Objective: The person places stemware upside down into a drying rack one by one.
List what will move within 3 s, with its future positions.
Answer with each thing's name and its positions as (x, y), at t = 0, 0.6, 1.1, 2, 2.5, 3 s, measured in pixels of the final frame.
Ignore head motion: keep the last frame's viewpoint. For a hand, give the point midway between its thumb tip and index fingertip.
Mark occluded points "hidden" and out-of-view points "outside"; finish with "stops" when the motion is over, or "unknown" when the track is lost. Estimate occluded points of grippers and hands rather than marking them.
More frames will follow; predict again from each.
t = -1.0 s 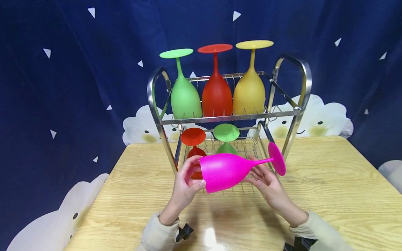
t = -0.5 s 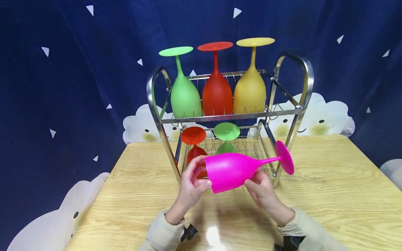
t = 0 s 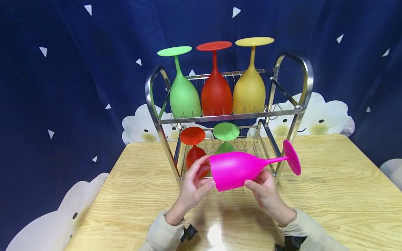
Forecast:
magenta plastic wine glass: (244, 168) (252, 169) (263, 166) (256, 160) (251, 155) hidden
left hand: (215, 167) (191, 167) (164, 160) (170, 154) (172, 154) unknown
right hand: (246, 172) (254, 172) (264, 170) (258, 160) (253, 157) unknown

